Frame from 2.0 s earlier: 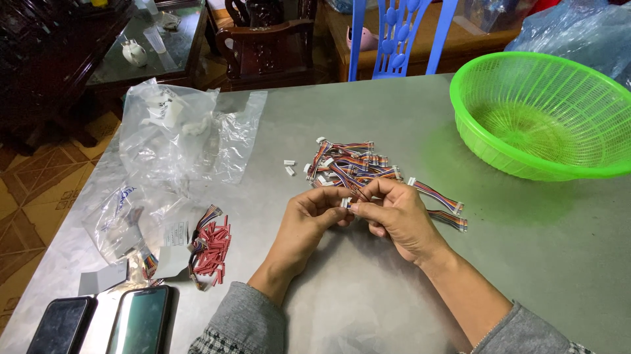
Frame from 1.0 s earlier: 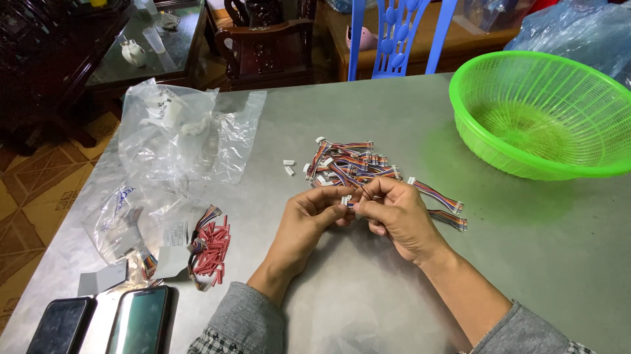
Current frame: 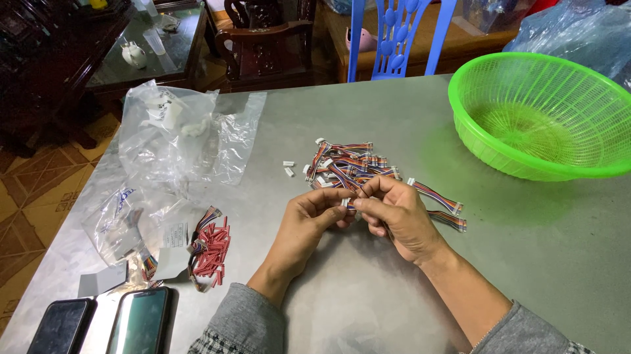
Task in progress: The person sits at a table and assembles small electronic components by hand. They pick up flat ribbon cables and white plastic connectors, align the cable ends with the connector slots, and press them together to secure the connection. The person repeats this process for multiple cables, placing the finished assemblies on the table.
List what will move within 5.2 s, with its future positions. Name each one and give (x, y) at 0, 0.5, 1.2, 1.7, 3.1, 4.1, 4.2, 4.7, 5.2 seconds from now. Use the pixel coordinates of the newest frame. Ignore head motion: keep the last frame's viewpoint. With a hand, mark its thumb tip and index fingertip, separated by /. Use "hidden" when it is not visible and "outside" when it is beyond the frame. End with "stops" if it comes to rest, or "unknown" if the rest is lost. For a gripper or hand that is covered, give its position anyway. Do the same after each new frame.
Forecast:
multicolored ribbon cable: (362, 199) (363, 200) (361, 204) (362, 205) (433, 193) stops
white plastic connector: (346, 203) (347, 201) (346, 202) (347, 203) (409, 182) stops
multicolored ribbon cable: hidden hidden hidden hidden hidden (337, 191) (331, 204) (334, 182) (336, 183)
left hand: (346, 208)/(351, 192) (346, 205)/(353, 188) (344, 205)/(351, 191) (345, 205)/(351, 191) (315, 203)/(320, 179) (296, 183)/(307, 177) (307, 188)/(315, 181) (312, 200)/(322, 183) (331, 205)/(335, 205)
right hand: (354, 204)/(359, 200) (355, 208)/(361, 206) (355, 199)/(360, 198) (359, 211)/(362, 208) (340, 198)/(339, 177) (361, 196)/(350, 196) (353, 205)/(343, 204) (345, 190)/(339, 183) (330, 196)/(329, 193)

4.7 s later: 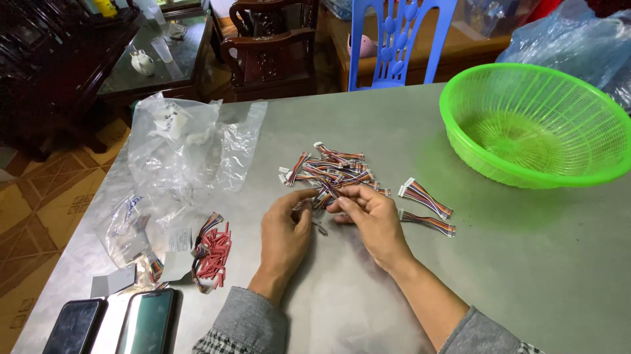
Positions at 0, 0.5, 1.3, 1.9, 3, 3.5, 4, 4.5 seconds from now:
multicolored ribbon cable: (329, 191) (330, 193) (346, 201) (356, 204) (349, 196) (344, 200) (341, 204) (342, 206)
left hand: (308, 209)/(318, 192) (326, 213)/(330, 213) (338, 223)/(338, 229) (306, 217)/(313, 211) (322, 205)/(323, 194) (319, 203)/(324, 192) stops
right hand: (340, 199)/(335, 192) (325, 206)/(324, 202) (337, 203)/(341, 199) (345, 195)/(350, 197) (338, 209)/(340, 203) (333, 214)/(335, 209) stops

